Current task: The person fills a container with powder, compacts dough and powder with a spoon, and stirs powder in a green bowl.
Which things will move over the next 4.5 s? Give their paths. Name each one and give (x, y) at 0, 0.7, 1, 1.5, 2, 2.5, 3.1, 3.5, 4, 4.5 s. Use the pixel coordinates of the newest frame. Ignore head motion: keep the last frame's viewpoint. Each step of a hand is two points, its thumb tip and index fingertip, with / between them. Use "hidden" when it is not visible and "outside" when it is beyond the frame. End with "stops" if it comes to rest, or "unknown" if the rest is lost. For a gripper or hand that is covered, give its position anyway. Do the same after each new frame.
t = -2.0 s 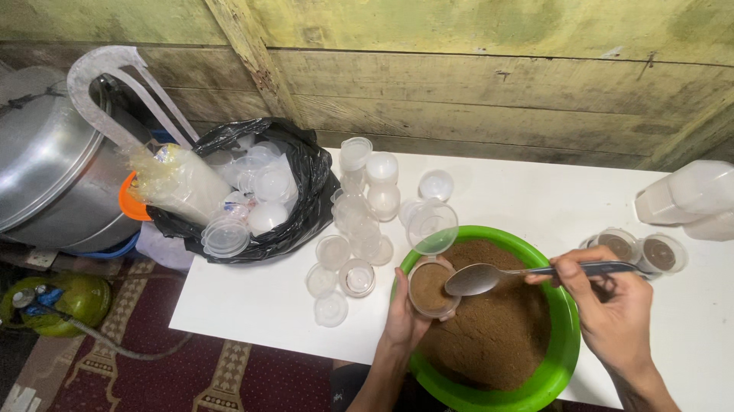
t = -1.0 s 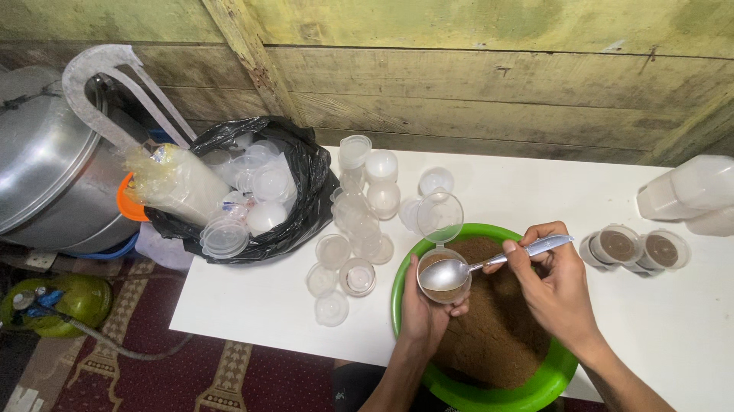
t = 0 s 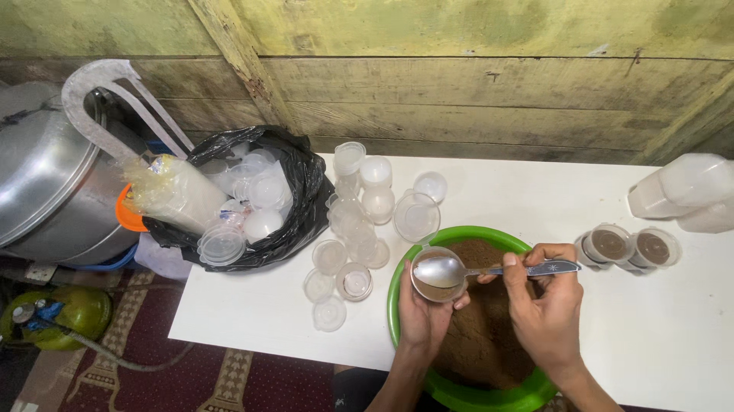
metal spoon: (493, 271) (483, 273) (481, 277) (491, 280) (493, 279) (480, 279) (481, 283) (482, 289) (474, 279) (478, 271)
clear hinged-lid cup of brown powder: (438, 275) (431, 271) (429, 271) (424, 269) (424, 268) (424, 268) (420, 267) (424, 271) (419, 277) (415, 275)
left hand: (406, 258)/(444, 254) (405, 258)/(443, 256) (404, 255)/(444, 256) (398, 256)/(434, 250) (400, 258)/(427, 252) (401, 257)/(430, 251) (394, 255)/(425, 248) (401, 261)/(424, 250) (395, 258)/(425, 249) (390, 253)/(422, 249)
right hand: (509, 258)/(528, 265) (500, 274)/(503, 277) (496, 278)/(509, 281) (513, 302)/(522, 287) (518, 301)/(514, 288) (504, 288)/(499, 279) (504, 292)/(498, 282) (500, 311)/(500, 295) (501, 283)/(491, 278) (502, 273)/(490, 265)

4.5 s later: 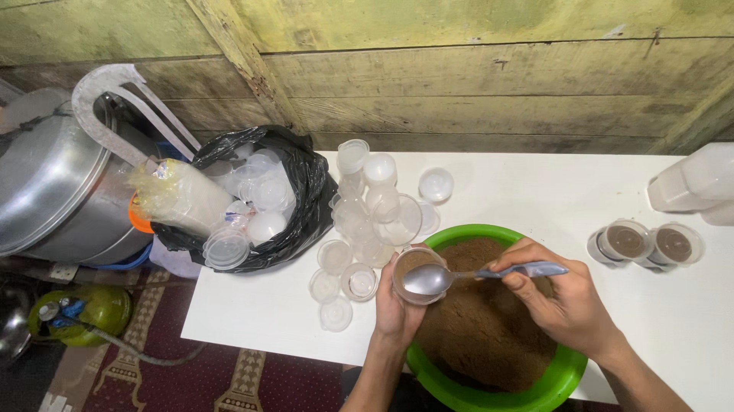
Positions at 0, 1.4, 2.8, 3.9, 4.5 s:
metal spoon: (483, 275) (511, 316) (524, 301) (524, 293) (502, 261)
clear hinged-lid cup of brown powder: (420, 276) (455, 277) (435, 281) (446, 307) (447, 297)
left hand: (395, 254)/(427, 249) (425, 277)/(443, 248) (404, 266)/(429, 252) (414, 258)/(462, 285) (420, 252)/(467, 268)
right hand: (508, 277)/(496, 268) (535, 334)/(532, 323) (564, 314)/(550, 307) (546, 283)/(532, 290) (515, 248)/(508, 254)

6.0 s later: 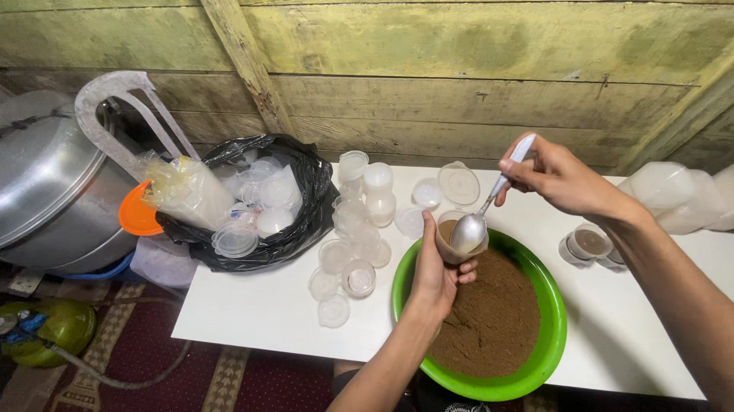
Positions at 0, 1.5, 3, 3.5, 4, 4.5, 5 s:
metal spoon: (494, 192) (513, 183) (518, 203) (523, 231) (610, 242) (582, 305) (563, 288)
clear hinged-lid cup of brown powder: (461, 237) (469, 246) (471, 264) (459, 280) (440, 247) (439, 237) (452, 269)
left hand: (425, 211)/(475, 231) (436, 218)/(485, 234) (441, 225)/(485, 247) (429, 235)/(472, 255) (405, 230)/(453, 239) (411, 227)/(433, 211) (416, 259)/(454, 249)
right hand: (502, 164)/(506, 171) (513, 147)/(511, 149) (525, 192)/(529, 194) (538, 244)/(557, 240) (673, 254)/(680, 255) (604, 316)/(610, 312) (553, 309)/(578, 266)

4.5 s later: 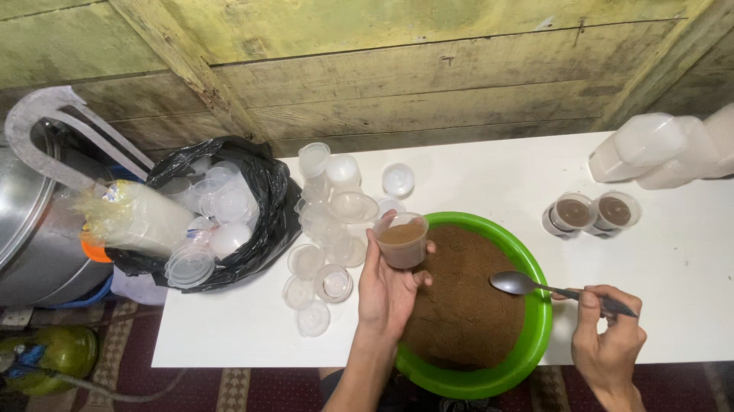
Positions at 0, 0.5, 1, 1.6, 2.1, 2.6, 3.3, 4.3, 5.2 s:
metal spoon: (562, 293) (532, 289) stops
clear hinged-lid cup of brown powder: (403, 240) (417, 276) (436, 301) (429, 289) (430, 282) (428, 269) (428, 267) (434, 255) (480, 245)
left hand: (370, 234)/(394, 211) (375, 274)/(420, 251) (405, 279)/(447, 276) (421, 290)/(419, 262) (406, 277)/(417, 261) (406, 246)/(414, 281) (407, 241)/(414, 279) (423, 249)/(428, 268) (464, 227)/(458, 262)
right hand: (589, 297)/(595, 290) (531, 304)/(557, 250) (453, 324)/(443, 252) (446, 299)/(454, 265) (438, 291)/(425, 271) (434, 274)/(424, 259) (440, 240)/(427, 271) (442, 263)/(433, 246) (471, 292)/(498, 199)

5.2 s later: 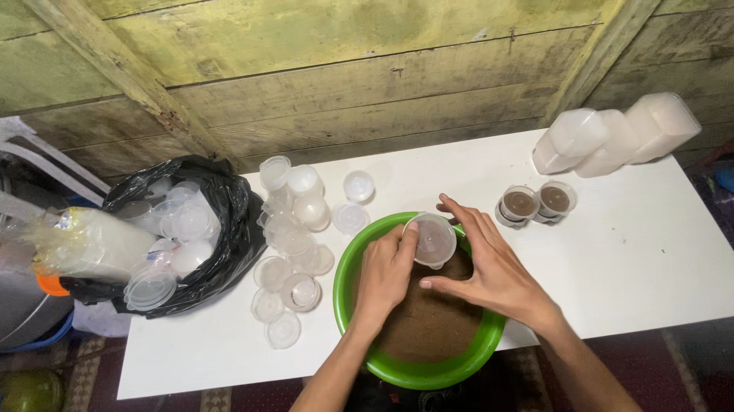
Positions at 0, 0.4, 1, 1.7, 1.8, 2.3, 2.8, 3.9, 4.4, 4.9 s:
clear hinged-lid cup of brown powder: (430, 239) (499, 200) (477, 207) (481, 214) stops
empty clear hinged-lid cup: (300, 292) (300, 292) (300, 292) (300, 292) (300, 292) (300, 292) (300, 292) (309, 298) (337, 271) (345, 281)
left hand: (413, 223)/(413, 258) (495, 205)/(465, 176) (468, 210)/(459, 208) (454, 165)/(461, 170) (447, 171)/(448, 178) (300, 274)/(282, 263) (248, 311)/(250, 294) (328, 300)/(293, 275) (355, 280)/(330, 253) (365, 291)/(335, 263)
right hand: (424, 285)/(441, 194) (494, 230)/(492, 174) (485, 225)/(478, 191) (518, 198)/(512, 159) (526, 173)/(527, 169) (411, 247)/(409, 233) (311, 277)/(315, 262) (300, 280)/(317, 278) (508, 266)/(525, 221) (501, 281)/(501, 275)

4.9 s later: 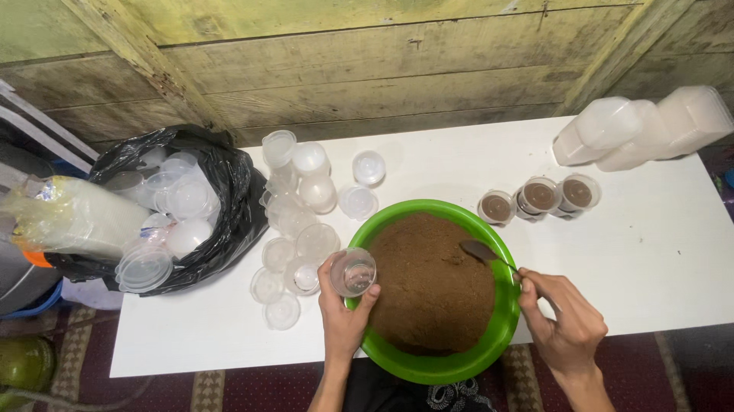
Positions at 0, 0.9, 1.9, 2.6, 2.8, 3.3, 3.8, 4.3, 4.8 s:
metal spoon: (508, 264) (503, 287) (461, 221) (477, 237) (514, 252) (457, 290) (495, 276) stops
empty clear hinged-lid cup: (353, 272) (356, 276) (365, 275) (365, 279) (359, 278) (363, 275) (373, 274) (388, 278) (404, 271)
left hand: (376, 285)/(343, 253) (379, 291)/(350, 255) (390, 290)/(355, 254) (390, 293)/(357, 254) (385, 290)/(351, 257) (388, 292)/(359, 255) (381, 300)/(363, 253) (405, 293)/(377, 263) (413, 288)/(391, 251)
right hand: (522, 282)/(522, 275) (504, 282)/(492, 287) (455, 230)/(446, 222) (486, 253)/(478, 238) (518, 258)/(510, 247) (456, 302)/(444, 292) (505, 292)/(499, 279) stops

